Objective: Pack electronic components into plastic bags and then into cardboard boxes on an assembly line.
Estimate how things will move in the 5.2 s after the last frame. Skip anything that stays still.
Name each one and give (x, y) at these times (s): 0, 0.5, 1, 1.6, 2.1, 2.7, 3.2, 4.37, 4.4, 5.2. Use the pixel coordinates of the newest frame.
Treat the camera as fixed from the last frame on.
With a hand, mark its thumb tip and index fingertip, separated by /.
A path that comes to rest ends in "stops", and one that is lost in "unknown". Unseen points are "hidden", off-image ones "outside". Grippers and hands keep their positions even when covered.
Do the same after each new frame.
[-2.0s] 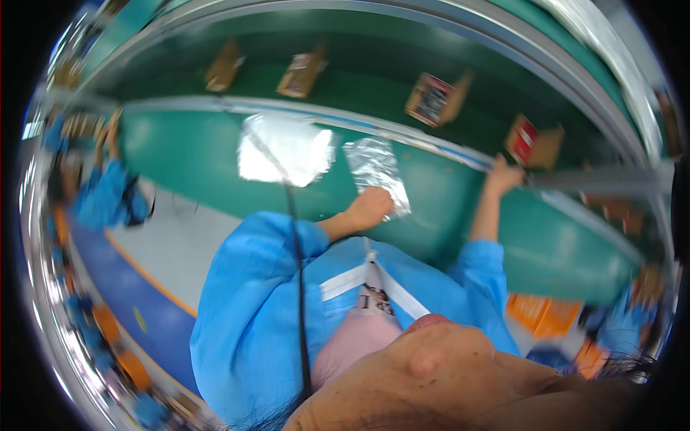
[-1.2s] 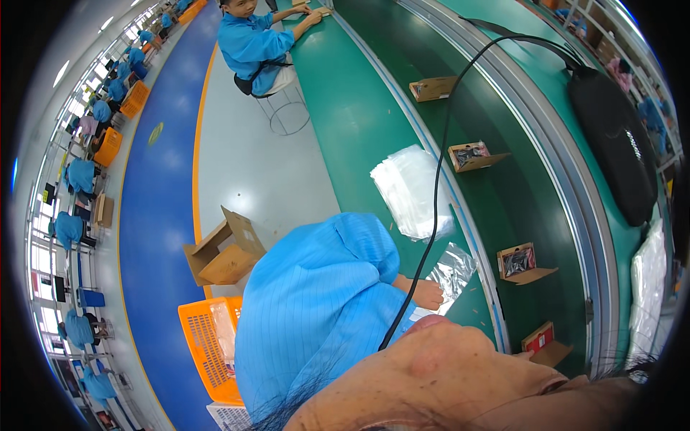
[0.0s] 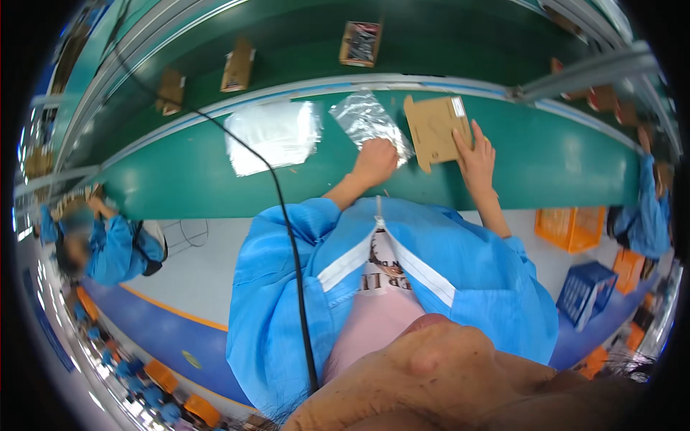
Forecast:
brown cardboard box: (437, 129) (505, 132) (517, 143) (517, 143) (517, 143) (517, 143) (517, 143) (517, 143) (517, 143) (428, 124)
red and black handheld device: (456, 113) (435, 138) (420, 123) (438, 150) (404, 171) (388, 149) (377, 123) (400, 104) (403, 102) (418, 131)
clear plastic bag: (370, 126) (370, 126) (370, 126) (369, 133) (369, 134) (369, 130) (372, 121) (398, 104) (401, 101) (416, 131)
left hand: (396, 159)/(391, 158) (397, 168)/(392, 159) (379, 160)/(379, 156) (385, 155)/(383, 153) (382, 145)/(383, 142) (392, 152)/(394, 148) (374, 152)/(372, 146) (396, 104)/(398, 95) (398, 103)/(400, 95) (417, 137)/(412, 123)
right hand: (462, 154)/(453, 133) (504, 151)/(503, 150) (415, 138)/(432, 114) (449, 150)/(451, 151) (417, 181)/(423, 181) (400, 165)/(400, 160) (391, 133)/(395, 120) (520, 167)/(530, 175) (525, 164)/(535, 176) (437, 141)/(438, 140)

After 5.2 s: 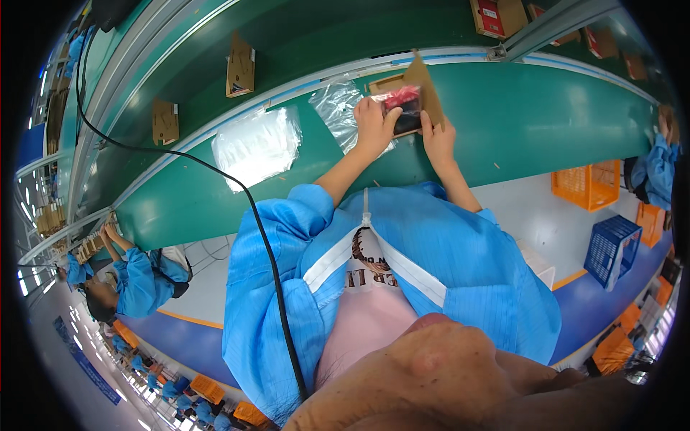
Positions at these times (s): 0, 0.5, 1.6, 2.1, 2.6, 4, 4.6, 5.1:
brown cardboard box: (408, 100) (407, 98) (342, 19) stops
brown cardboard box: (496, 17) (496, 17) (479, 7) (475, 45) (418, 127) (477, 95) stops
red and black handheld device: (402, 109) (403, 105) (330, 21) stops
red and black handheld device: (488, 18) (488, 18) (471, 10) (464, 46) hidden (373, 141) (329, 153) (308, 123)
clear plastic bag: (400, 109) (402, 106) (330, 21) stops
clear plastic bag: (341, 114) (341, 114) (341, 114) (341, 114) (341, 114) (333, 120) (327, 121) (331, 112)
left hand: (399, 116)/(391, 102) (394, 112)/(395, 92) (376, 146)/(372, 142) (372, 146)/(367, 144) (380, 140)/(374, 139) (363, 141)/(364, 138) (358, 142)/(362, 137) (363, 147)/(370, 139)
right hand: (422, 116)/(424, 114) (422, 113)/(423, 111) (470, 32)/(493, 37) (466, 63)/(462, 62) (440, 142)/(432, 122) (416, 142)/(416, 140) (373, 157)/(375, 159) (362, 129)/(373, 108)

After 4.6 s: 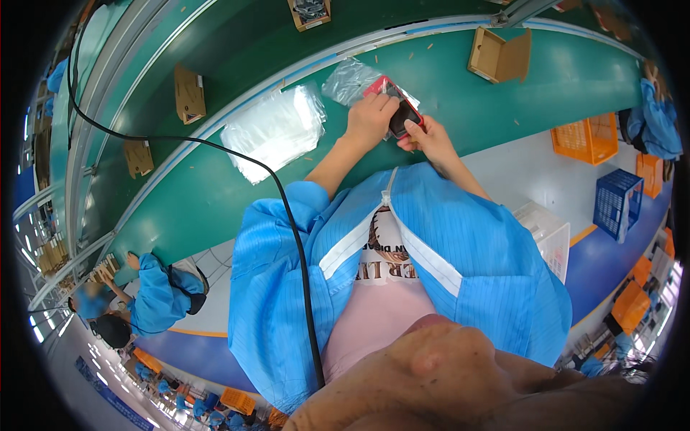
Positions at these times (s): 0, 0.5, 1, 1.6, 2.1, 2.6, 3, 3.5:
brown cardboard box: (499, 55) (499, 55) (499, 55) (499, 55) (499, 55) (499, 55) (499, 55) (368, 60)
red and black handheld device: (395, 108) (369, 83) (371, 84) (363, 41) (384, 60) (377, 75) (340, 52) (376, 66)
clear plastic bag: (361, 88) (361, 81) (366, 83) (365, 43) (383, 59) (377, 75) (340, 55) (372, 66)
clear plastic bag: hidden hidden hidden (329, 76) (316, 96) (310, 100) stops
left hand: (391, 110)/(395, 103) (399, 113)/(406, 104) (340, 77)/(332, 70) (321, 66)/(318, 68) (351, 67)/(349, 69) (362, 70)/(373, 69) (340, 61)/(335, 51) (367, 81)/(365, 64)
right hand: (406, 123)/(407, 127) (387, 98)/(394, 78) (387, 90)/(381, 93) (389, 50)/(369, 43) (403, 74)/(399, 64) (411, 91)/(401, 90) (501, 90)/(515, 90) (403, 74)/(404, 68)

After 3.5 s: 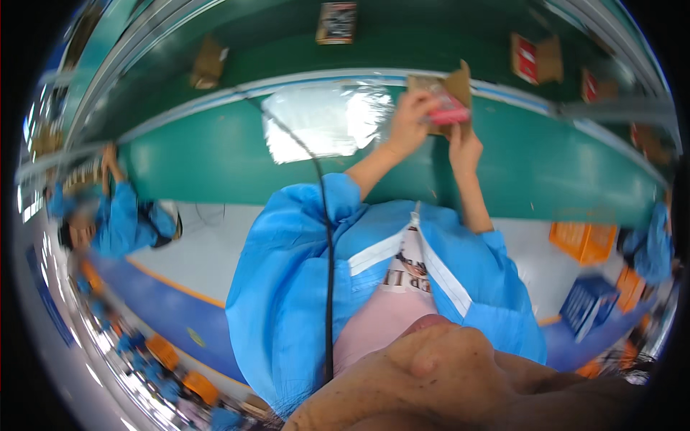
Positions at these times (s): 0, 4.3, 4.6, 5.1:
brown cardboard box: (442, 101) (317, 23) stops
brown cardboard box: (536, 58) hidden (489, 119) (541, 164)
red and black handheld device: (444, 109) hidden (312, 22) (312, 22)
clear plastic bag: (442, 108) hidden (312, 22) (312, 22)
left hand: (429, 118)/(436, 103) (400, 157)/(400, 147) (390, 157)/(390, 136) (394, 163)/(394, 141)
right hand: (460, 124)/(462, 120) (457, 47)/(452, 46) (512, 140)/(515, 126) (541, 175)/(545, 174)

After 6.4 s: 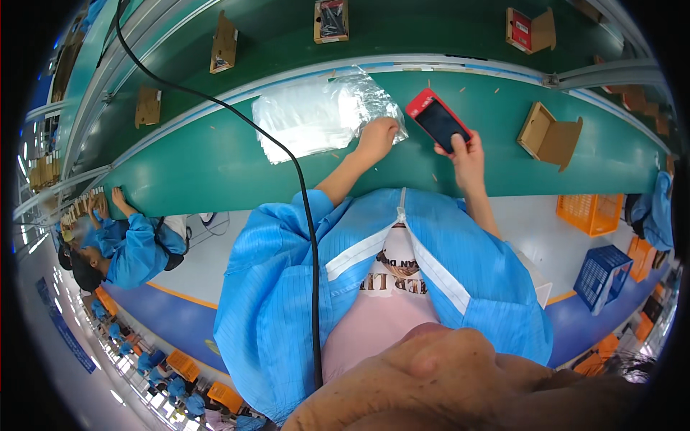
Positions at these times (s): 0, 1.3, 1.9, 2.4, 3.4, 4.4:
brown cardboard box: (549, 137) (549, 137) (549, 137) (549, 137) (472, 98) (402, 18)
brown cardboard box: (529, 30) (529, 30) (529, 30) (529, 30) (529, 30) (490, 54)
red and black handheld device: (439, 122) (390, 109) (426, 80) (433, 73) (466, 101) (399, 19)
red and black handheld device: (520, 30) (520, 30) (520, 30) (520, 30) (520, 30) (490, 55)
clear plastic bag: (374, 105) (378, 102) (425, 78) (432, 72) (467, 100) (399, 19)
left hand: (396, 129)/(395, 128) (407, 126)/(413, 120) (399, 101)/(398, 99) (425, 81)/(420, 67) (446, 107)/(452, 92) (412, 141)/(410, 131)
right hand: (455, 133)/(453, 131) (401, 122)/(413, 104) (444, 98)/(444, 82) (549, 156)/(555, 160) (479, 119)/(478, 121) (508, 67)/(509, 55)

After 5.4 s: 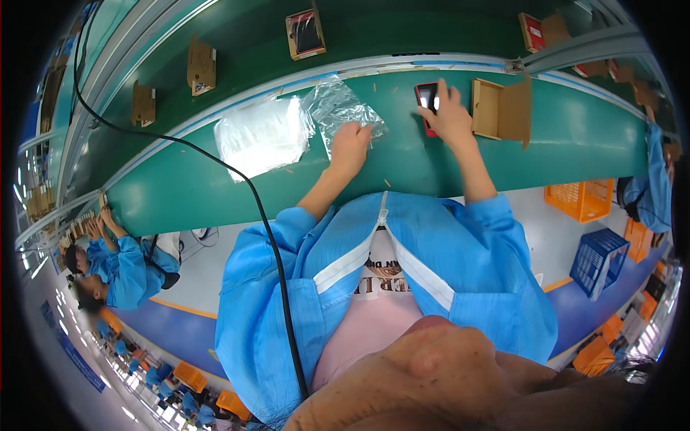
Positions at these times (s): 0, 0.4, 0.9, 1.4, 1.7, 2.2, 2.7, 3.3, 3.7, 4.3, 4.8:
brown cardboard box: (500, 110) (500, 110) (500, 110) (500, 110) (500, 110) (500, 110) (458, 103) (425, 98) (426, 64) (388, 2) (388, 2)
brown cardboard box: (542, 32) (542, 32) (542, 32) (542, 32) (542, 32) (542, 32) (542, 32) (542, 32) (542, 32) (489, 16) (472, 89)
red and black handheld device: (430, 109) (401, 124) (371, 153) (361, 133) (361, 106) (405, 114) (449, 94) (419, 102) (419, 69) (387, 4) (387, 4)
red and black handheld device: (533, 33) (533, 33) (533, 33) (533, 33) (533, 33) (533, 33) (533, 33) (533, 33) (533, 33) (478, 17) hidden
clear plastic bag: (347, 110) (334, 115) (336, 116) (339, 117) (358, 108) (404, 121) (445, 94) (417, 102) (418, 69) (387, 4) (387, 4)
left hand: (366, 140)/(364, 135) (361, 140)/(359, 139) (348, 119)/(348, 116) (370, 133)/(372, 125) (356, 142)/(352, 134) (388, 106)/(391, 107) (419, 103)/(429, 87) (406, 109)/(401, 84) (375, 128)/(377, 116) (365, 143)/(364, 139) (377, 138)/(375, 135)
right hand: (422, 109)/(444, 82) (425, 117)/(432, 113) (391, 159)/(400, 152) (380, 135)/(383, 124) (377, 109)/(379, 95) (425, 142)/(422, 122) (462, 116)/(461, 122) (435, 119)/(435, 113) (438, 79)/(440, 82) (494, 31)/(504, 37) (489, 116)/(481, 96)

